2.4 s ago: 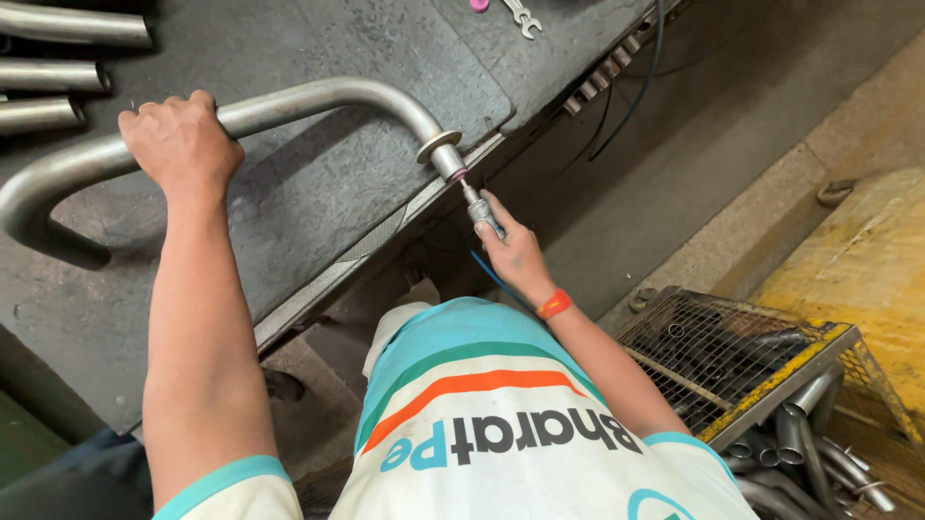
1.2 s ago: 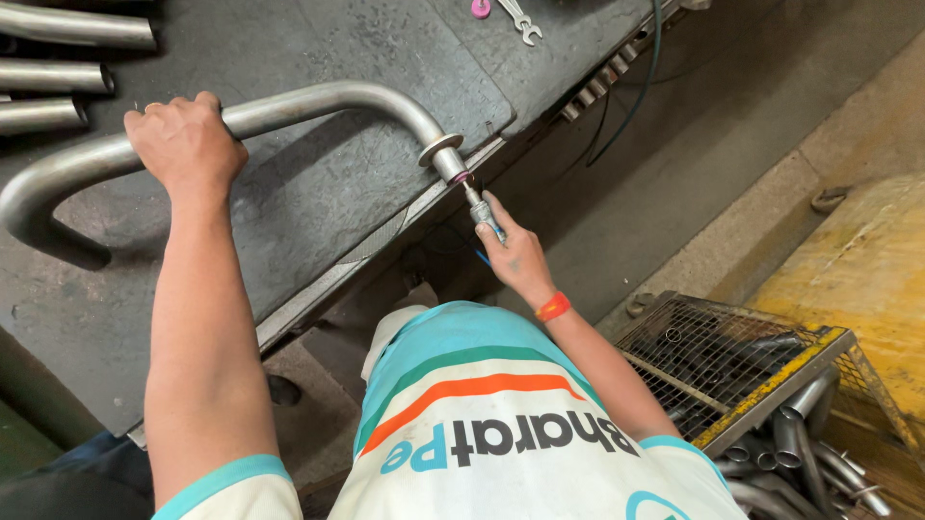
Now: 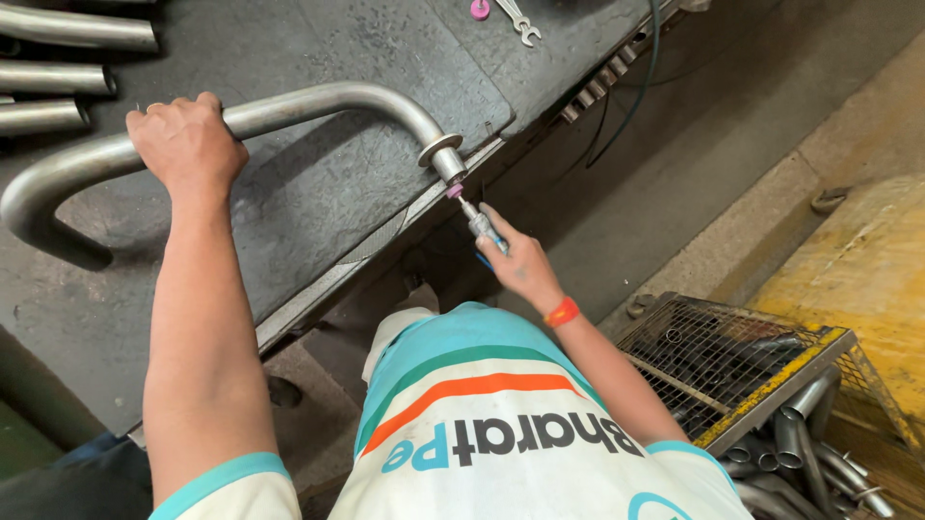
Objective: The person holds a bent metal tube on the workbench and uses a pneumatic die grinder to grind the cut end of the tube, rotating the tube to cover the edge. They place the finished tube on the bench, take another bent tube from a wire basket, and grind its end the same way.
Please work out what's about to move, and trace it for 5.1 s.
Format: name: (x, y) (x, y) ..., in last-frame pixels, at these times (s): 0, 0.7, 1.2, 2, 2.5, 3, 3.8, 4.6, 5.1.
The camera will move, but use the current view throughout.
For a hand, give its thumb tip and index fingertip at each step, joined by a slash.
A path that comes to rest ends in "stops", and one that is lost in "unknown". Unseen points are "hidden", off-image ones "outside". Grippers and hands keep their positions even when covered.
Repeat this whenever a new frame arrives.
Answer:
pneumatic die grinder: (483, 228) (477, 221) (470, 227) (468, 227) (483, 217) (479, 215) (485, 211) (504, 224) (477, 205)
right hand: (480, 240)/(485, 204) (475, 233)/(478, 191) (470, 236)/(474, 201) (470, 240)/(471, 202) (480, 226)/(487, 194) (477, 229)/(481, 189) (483, 223)/(490, 185) (502, 235)/(510, 200) (472, 211)/(483, 203)

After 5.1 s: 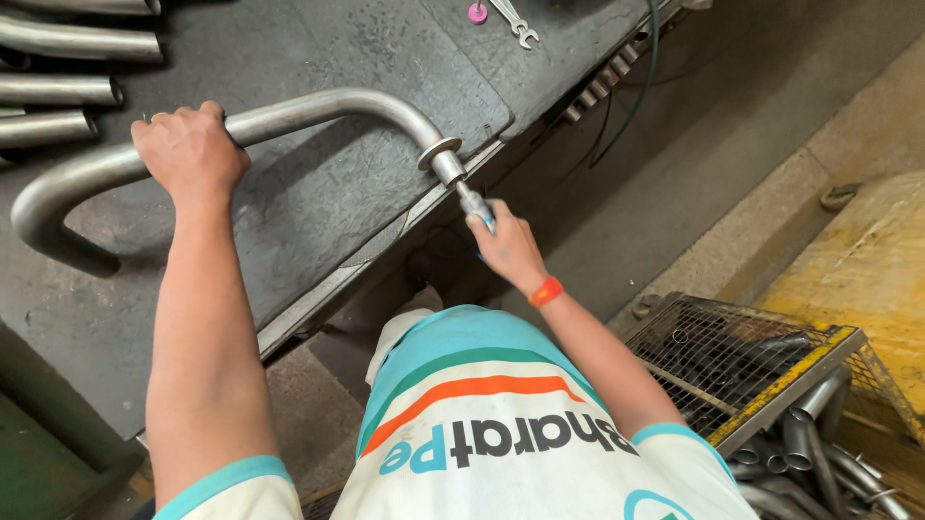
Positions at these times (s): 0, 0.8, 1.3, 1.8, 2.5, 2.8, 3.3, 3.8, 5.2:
right hand: (472, 214)/(483, 205) (463, 201)/(468, 191) (464, 199)/(466, 196) (463, 196)/(468, 186) (462, 199)/(474, 178) (461, 198)/(470, 178) (469, 198)/(474, 181) (461, 199)/(475, 174) (465, 199)/(473, 181)

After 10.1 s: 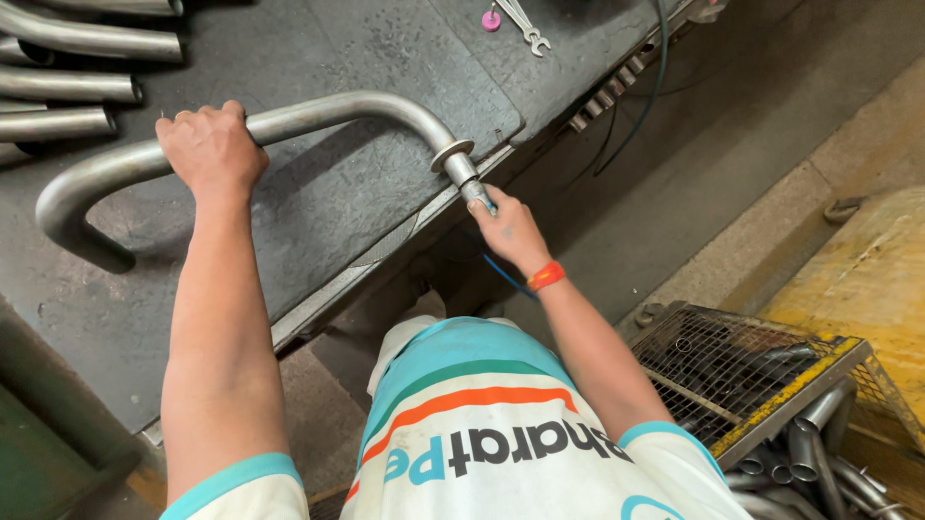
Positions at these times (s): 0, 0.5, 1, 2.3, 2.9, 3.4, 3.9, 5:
bent steel tube with flange: (272, 126) (270, 126) (267, 127) (266, 127) (239, 102) (111, 70) (232, 159) (269, 132)
pneumatic die grinder: (478, 198) (478, 195) (474, 195) (503, 234) (551, 235) (564, 231) (519, 182) (510, 186)
left hand: (235, 146)/(234, 136) (233, 145)/(234, 133) (231, 145)/(233, 135) (246, 154)/(234, 129) (210, 139)/(199, 119) (128, 35)/(63, 6) (217, 134)/(229, 133) (233, 150)/(229, 146)
right hand: (474, 201)/(478, 186) (472, 198)/(480, 180) (469, 198)/(481, 178) (500, 233)/(491, 228) (542, 241)/(541, 231) (543, 239)/(557, 217) (494, 192)/(522, 166) (488, 202)/(517, 182)

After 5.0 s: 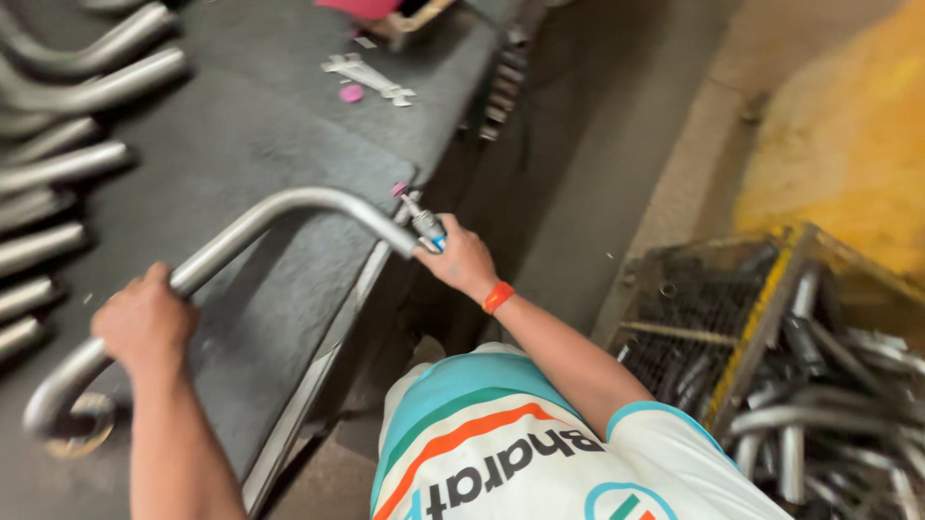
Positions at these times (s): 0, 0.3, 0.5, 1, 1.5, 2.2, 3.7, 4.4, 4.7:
pneumatic die grinder: (428, 227) (476, 249) (485, 275) (467, 286) (455, 279) stops
left hand: (168, 301)/(162, 299) (175, 298)/(152, 288) (176, 300)/(158, 291) (176, 293)/(164, 286) stops
right hand: (413, 250)/(434, 221) (467, 262)/(478, 236) (477, 287)/(485, 260) (465, 296)/(465, 258) (454, 292)/(451, 254) (449, 288)/(447, 254) stops

